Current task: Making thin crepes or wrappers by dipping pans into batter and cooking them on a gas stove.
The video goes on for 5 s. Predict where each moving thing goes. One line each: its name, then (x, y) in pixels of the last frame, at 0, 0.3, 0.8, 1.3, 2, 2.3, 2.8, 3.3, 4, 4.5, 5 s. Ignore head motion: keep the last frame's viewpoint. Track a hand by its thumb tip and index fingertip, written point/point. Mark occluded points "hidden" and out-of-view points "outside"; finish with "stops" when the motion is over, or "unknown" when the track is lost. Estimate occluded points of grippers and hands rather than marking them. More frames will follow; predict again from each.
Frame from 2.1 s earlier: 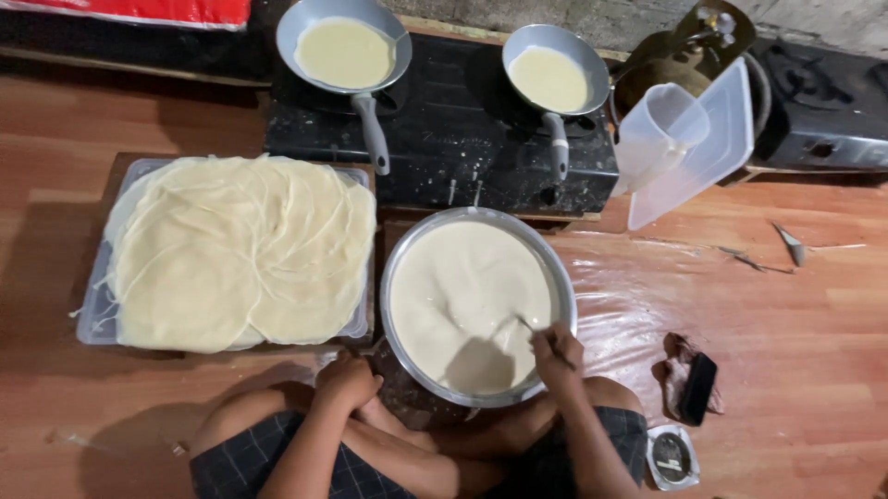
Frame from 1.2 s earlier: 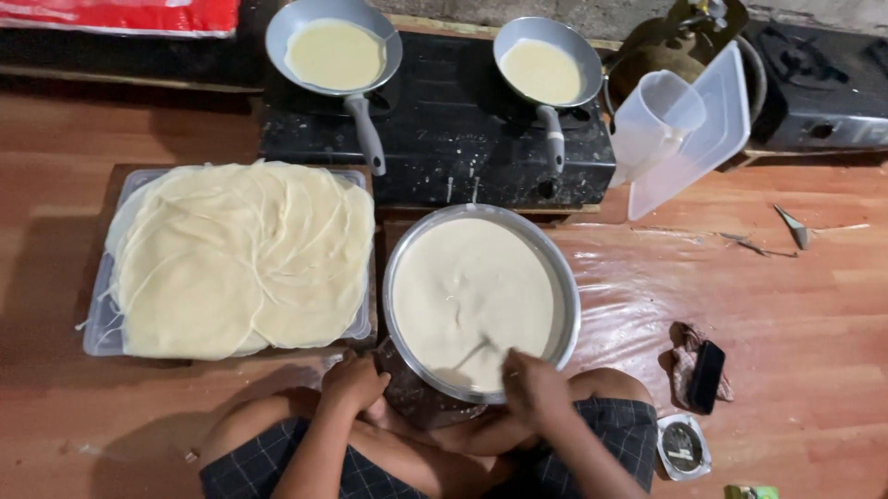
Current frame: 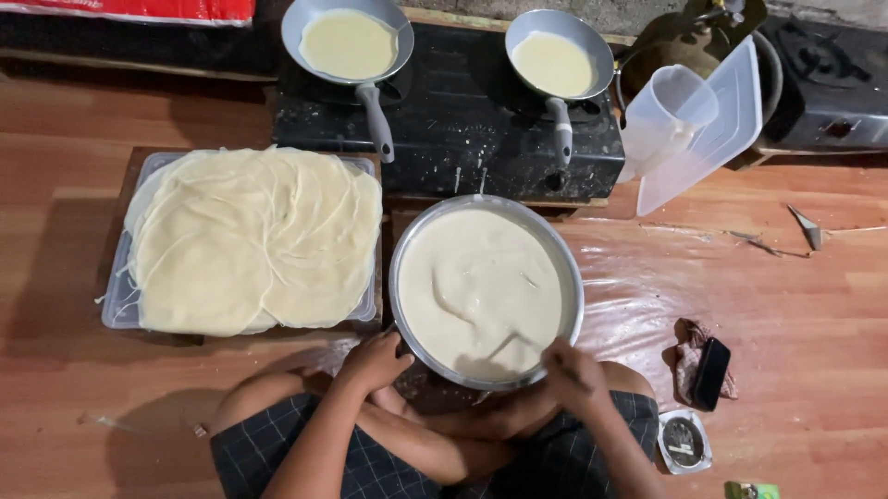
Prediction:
long-handled metal ladle: (536, 347) (504, 329) (597, 335) (669, 290) (549, 331) (600, 295) (628, 265) (545, 334) (693, 209) (545, 331) (526, 382)
left hand: (414, 357)/(398, 353) (412, 357)/(397, 353) (410, 350)/(395, 333) (408, 351)/(393, 334) stops
right hand: (544, 359)/(545, 359) (516, 331)/(513, 334) (626, 362)/(623, 362) (726, 397)/(722, 398) (570, 345)/(566, 351) (638, 327)/(644, 327) (682, 319)/(693, 323) (570, 337)/(567, 343) (830, 291)/(809, 285) (588, 366)/(571, 357) (528, 390)/(527, 386)

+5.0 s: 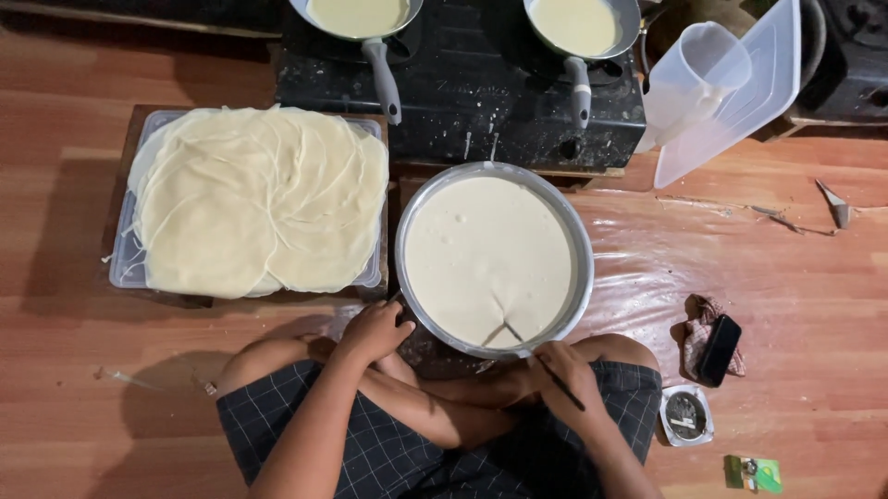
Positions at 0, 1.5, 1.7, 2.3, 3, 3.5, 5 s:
grey and green frying pan: (355, 11) outside (251, 33) (238, 187) outside outside outside
grey and green frying pan with white-banded handle: (581, 21) (581, 21) (581, 21) (581, 21) (581, 21) (581, 21) (331, 112)
thin round crepe: (358, 15) outside (270, 29) (234, 213) (278, 242) stops
thin round crepe: (574, 25) (574, 25) (574, 25) (574, 25) (574, 25) (574, 25) (332, 103)
left hand: (413, 321)/(400, 308) (404, 325)/(387, 336) (410, 324)/(399, 335) (398, 335)/(392, 336) (404, 316)/(397, 314) stops
right hand: (533, 360)/(532, 357) (362, 128)/(365, 117) (363, 194)/(358, 179) (411, 287)/(384, 246) (383, 70)/(383, 66) (394, 75)/(394, 70) (465, 286)/(459, 248)

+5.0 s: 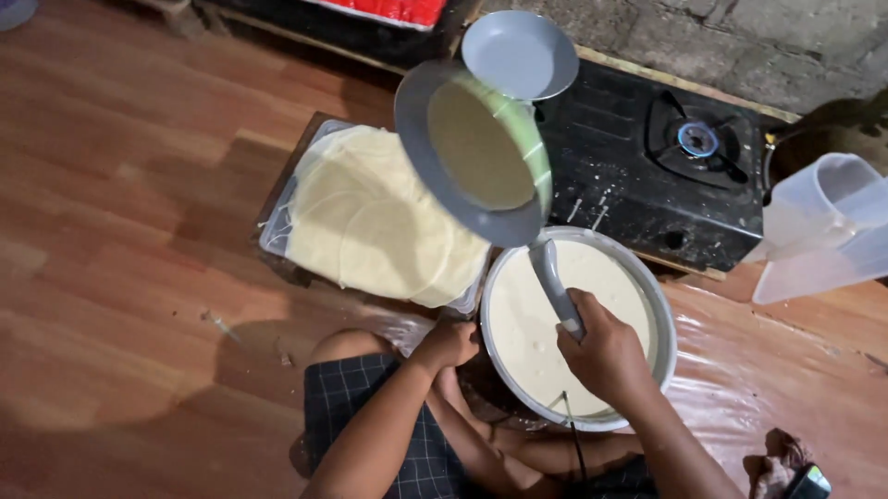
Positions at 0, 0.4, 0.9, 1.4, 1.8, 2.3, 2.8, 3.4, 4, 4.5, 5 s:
long-handled metal ladle: (574, 432) (574, 432) (574, 432) (574, 432) (574, 432) (574, 432) (574, 432) (579, 431) (605, 427) (674, 386) (672, 399)
grey and green frying pan: (520, 54) (520, 54) (520, 54) (520, 54) (520, 54) (520, 54) (520, 54) (520, 54) (525, 65) (569, 88) (545, 198)
grey and green frying pan with white-banded handle: (472, 154) (520, 160) (743, 106) (720, 120) stops
thin round crepe: (479, 147) (463, 190) (444, 240) stops
left hand: (475, 346)/(467, 341) (481, 350)/(473, 343) (484, 345)/(479, 343) (484, 343)/(487, 341) (484, 343)/(479, 342) (493, 349)/(487, 341) (493, 342)/(487, 352) (589, 294)/(573, 300) (556, 132)/(550, 138) (553, 246)/(541, 244) (515, 365)/(500, 347)
right hand: (562, 336)/(565, 299) (589, 327)/(605, 290) (716, 211)/(720, 207) (700, 185)/(701, 187) (722, 223)/(706, 231) (708, 436)/(708, 422) (700, 446)/(695, 437) (592, 458)/(600, 432) (630, 468)/(632, 452) (739, 452)/(730, 440) (739, 433)/(725, 425)

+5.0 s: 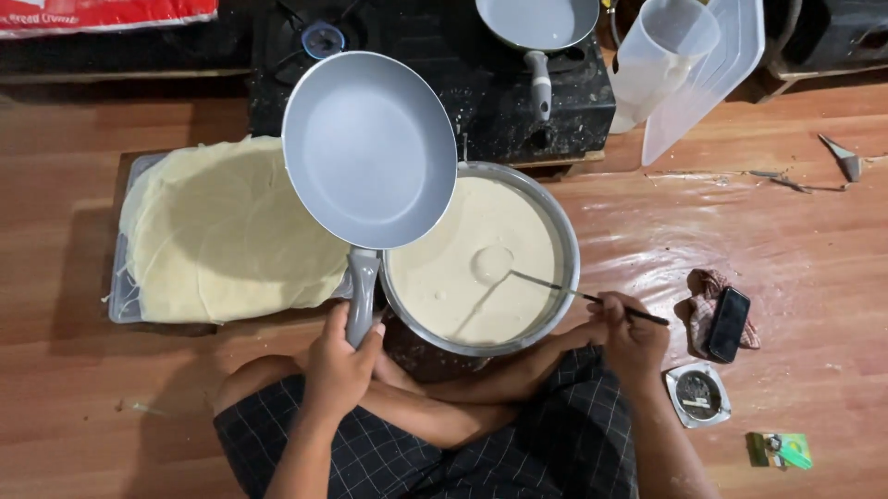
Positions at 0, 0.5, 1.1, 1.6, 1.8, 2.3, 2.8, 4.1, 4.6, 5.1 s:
long-handled metal ladle: (566, 290) (579, 285) (572, 285) (576, 263) (578, 266) (585, 272) (585, 282) (570, 310) (540, 300) (549, 302)
grey and green frying pan: (369, 151) (389, 192) (382, 184) (462, 255) (503, 269) (493, 218) (452, 238) (316, 13) (310, 24) (310, 24)
grey and green frying pan with white-banded handle: (537, 17) (537, 17) (537, 17) (537, 17) (537, 17) (537, 17) (537, 17) (537, 17) (537, 17) (561, 22)
left hand: (379, 329)/(367, 316) (389, 350)/(372, 328) (386, 345)/(373, 333) (430, 387)/(423, 378) (446, 399)/(441, 385) (433, 338)/(429, 330) (419, 353)/(419, 329) (358, 92)/(351, 93) (517, 74)/(501, 73) (516, 119)/(502, 120)
right hand: (610, 299)/(602, 296) (631, 283)/(615, 287) (625, 284)/(607, 288) (634, 271)/(614, 273) (616, 304)/(602, 296) (637, 351)/(623, 328) (634, 355)/(623, 332) (636, 367)/(627, 350) (608, 323)/(593, 315) (621, 323)/(606, 315)

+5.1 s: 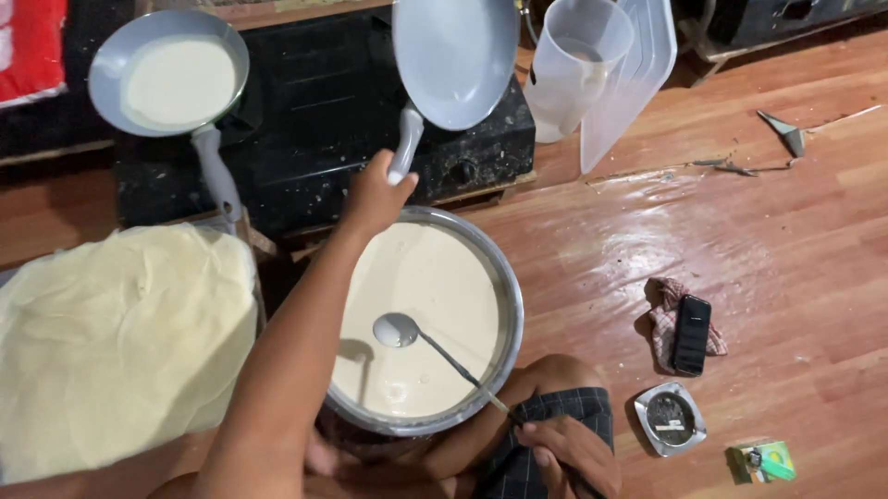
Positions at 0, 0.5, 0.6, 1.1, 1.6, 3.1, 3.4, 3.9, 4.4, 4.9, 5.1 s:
long-handled metal ladle: (479, 387) (485, 392) (484, 394) (486, 382) (466, 394) (484, 420) (501, 422) (516, 429) (548, 451) (534, 424) (567, 393)
grey and green frying pan with white-banded handle: (455, 53) (336, 138) (294, 175) (255, 276) (356, 375) (339, 376) (353, 373) (361, 360) (426, 350) (414, 274) (383, 180)
left hand: (416, 176)/(401, 179) (324, 307)/(314, 300) (307, 372)/(302, 362) (276, 481)/(251, 447) outside (274, 495)/(288, 485) outside/(333, 462) outside outside (344, 494)/(332, 435) (335, 384)/(323, 348)
right hand: (540, 447)/(525, 431) (513, 422)/(509, 416) (519, 415)/(513, 407) (539, 386)/(527, 386) (521, 420)/(514, 404) outside/(555, 489) outside/(565, 485) outside outside outside outside/(649, 483)

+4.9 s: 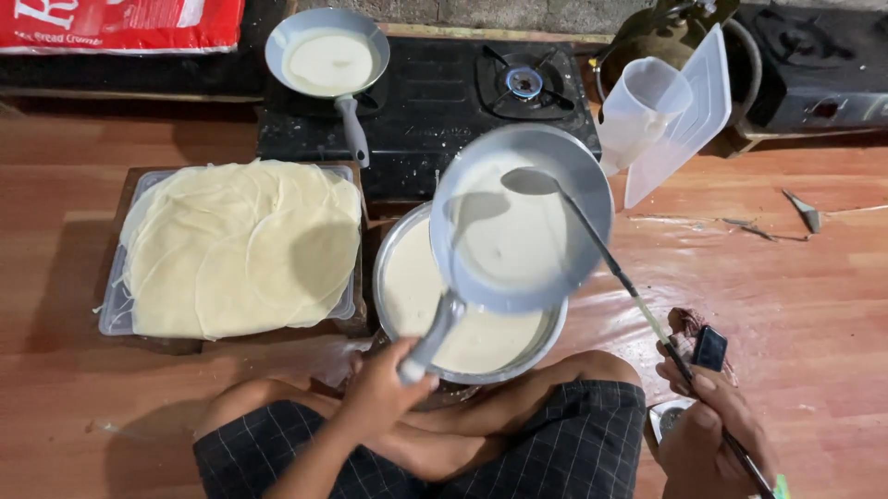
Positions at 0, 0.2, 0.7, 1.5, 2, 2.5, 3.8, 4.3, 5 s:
long-handled metal ladle: (635, 298) (644, 307) (587, 301) (526, 294) (538, 310) (561, 323) (573, 315) stops
grey and green frying pan with white-banded handle: (522, 218) (507, 146) (532, 56) stops
left hand: (434, 379)/(423, 339) (440, 293)/(430, 268) (531, 134)/(522, 129) (486, 177)/(477, 164) (381, 366)/(387, 353) (388, 356)/(394, 346) (328, 188)/(340, 190) (327, 194)/(341, 184) (338, 187)/(337, 188)

